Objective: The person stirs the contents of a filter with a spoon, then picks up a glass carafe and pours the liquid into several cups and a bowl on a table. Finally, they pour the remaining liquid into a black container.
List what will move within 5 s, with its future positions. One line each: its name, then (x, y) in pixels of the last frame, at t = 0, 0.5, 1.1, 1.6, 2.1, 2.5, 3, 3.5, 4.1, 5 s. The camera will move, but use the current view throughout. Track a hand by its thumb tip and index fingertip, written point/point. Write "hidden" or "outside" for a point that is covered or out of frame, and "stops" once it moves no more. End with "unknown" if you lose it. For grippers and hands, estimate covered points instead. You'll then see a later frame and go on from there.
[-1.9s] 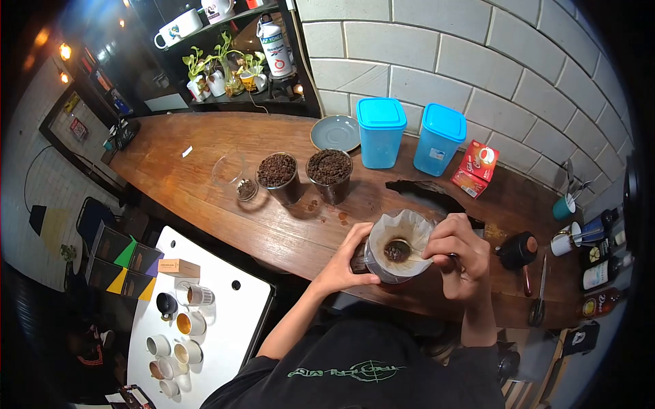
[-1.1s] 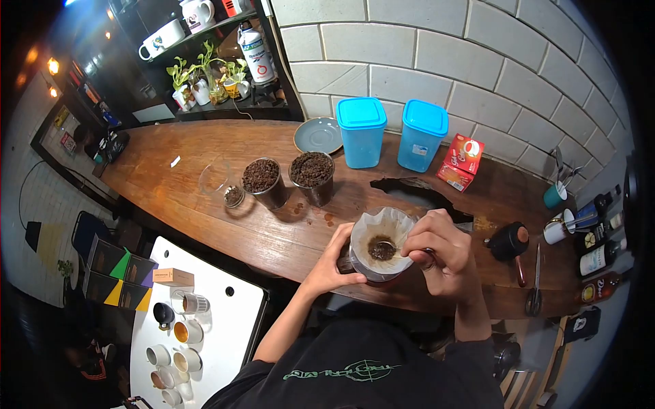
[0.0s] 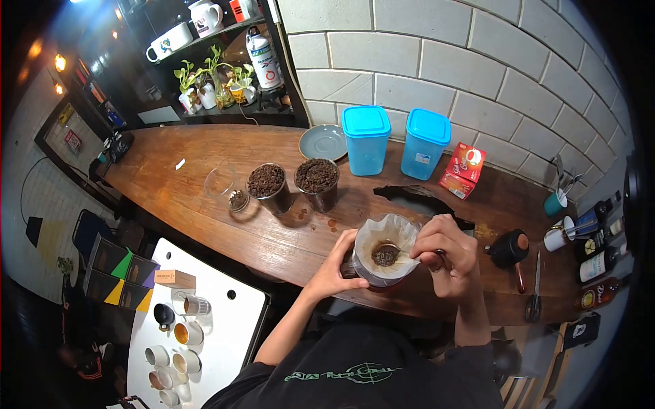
metal spoon: (408, 252) (402, 252) (419, 259) (417, 263) (403, 255) (396, 249) (401, 250) (408, 260) (410, 257) (404, 253)
right hand: (413, 257)/(418, 253) (410, 257)/(413, 253) (429, 269)/(430, 260) (425, 274)/(426, 268) (410, 262)/(411, 254) (410, 261)/(401, 250) (418, 268)/(403, 255) (428, 274)/(411, 262) (421, 268)/(414, 259) (416, 262)/(408, 253)

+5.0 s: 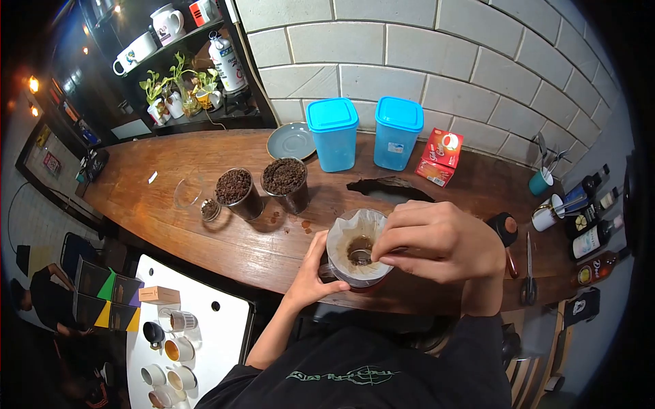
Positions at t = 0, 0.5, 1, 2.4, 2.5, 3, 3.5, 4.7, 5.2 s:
metal spoon: (378, 254) (377, 241) (382, 239) (374, 240) (373, 240) (371, 235) (376, 248) (373, 242) (376, 241)
right hand: (392, 261)/(381, 252) (389, 249)/(382, 240) (399, 246)/(389, 236) (386, 249)/(377, 241) (383, 251)/(379, 240) (393, 239)/(377, 232) (396, 247)/(380, 242) (382, 250)/(378, 238) (384, 247)/(377, 238)

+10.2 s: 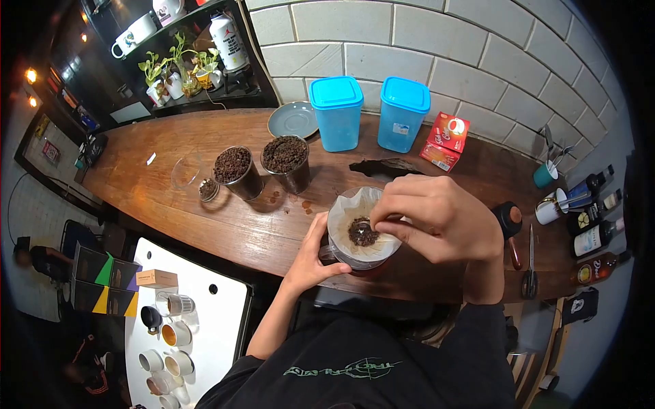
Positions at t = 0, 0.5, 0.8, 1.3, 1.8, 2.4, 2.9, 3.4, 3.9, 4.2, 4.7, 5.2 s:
metal spoon: (380, 223) (378, 226) (378, 229) (379, 223) (382, 204) (397, 212) (400, 211) (406, 207) stops
right hand: (385, 231)/(382, 221) (383, 234)/(381, 220) (384, 235)/(380, 226) (389, 233)/(388, 219) (383, 191)/(385, 183) (410, 201)/(415, 182) (421, 198)/(428, 175) (528, 337)/(521, 338) (559, 349)/(566, 343) (555, 346)/(563, 341) (552, 352)/(560, 338) (554, 353)/(561, 345)

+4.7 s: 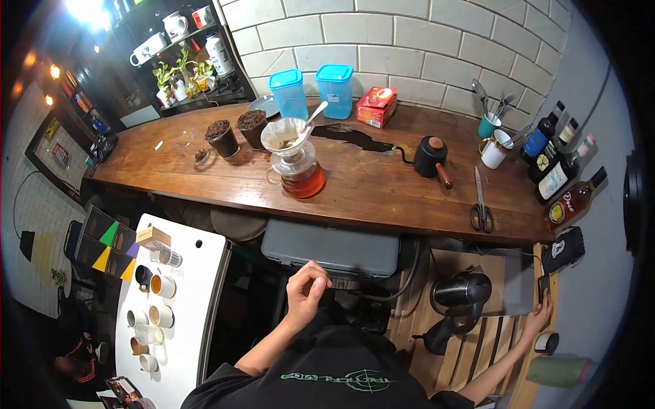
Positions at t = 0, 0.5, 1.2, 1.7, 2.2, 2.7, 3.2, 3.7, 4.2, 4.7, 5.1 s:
left hand: (325, 278)/(327, 283) (339, 282)/(344, 278) (403, 360)/(434, 338) (400, 341)/(433, 317) (421, 380)/(436, 365) (390, 351)/(428, 346) (399, 356)/(427, 356) (380, 316)/(380, 300) (303, 258)/(300, 256) (270, 179)/(255, 158) (284, 172)/(273, 142)
right hand: (541, 307)/(547, 289) (537, 293)/(542, 283) (424, 306)/(409, 312) (412, 323)/(401, 309) (415, 325)/(409, 323) (435, 314)/(419, 311) (418, 305)/(404, 318) (405, 301)/(393, 300) (370, 264)/(362, 268) (346, 130)/(336, 137) (321, 110)/(317, 114)

